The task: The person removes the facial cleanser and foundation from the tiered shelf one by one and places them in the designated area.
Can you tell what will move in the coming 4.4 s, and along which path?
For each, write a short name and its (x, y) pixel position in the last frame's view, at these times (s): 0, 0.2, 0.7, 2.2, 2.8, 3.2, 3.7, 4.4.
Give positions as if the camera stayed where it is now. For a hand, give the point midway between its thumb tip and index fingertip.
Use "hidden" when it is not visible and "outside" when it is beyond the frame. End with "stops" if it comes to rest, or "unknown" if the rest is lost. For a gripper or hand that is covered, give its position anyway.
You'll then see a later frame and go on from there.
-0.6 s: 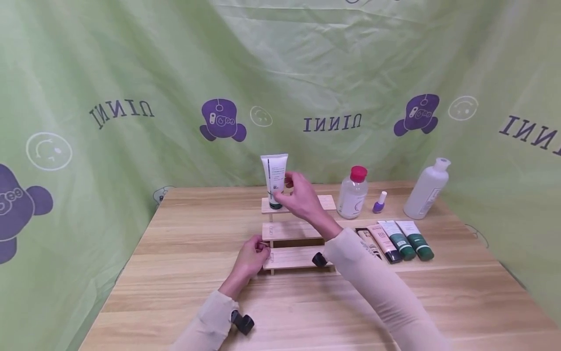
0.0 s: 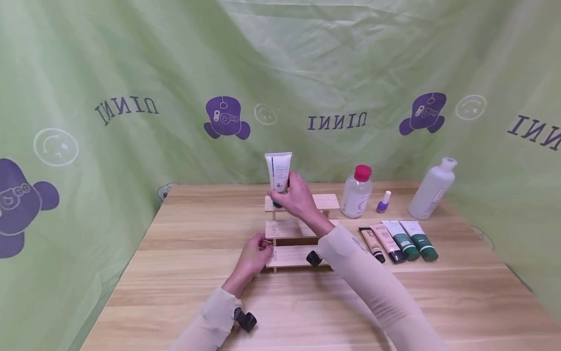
white cleanser tube with dark green cap: (279, 178) (279, 178) (279, 178) (336, 185) (369, 196) (380, 201) (394, 206) (418, 211)
right hand: (276, 185) (277, 185) (277, 185) (332, 191) (366, 201) (377, 207) (390, 214) (416, 221)

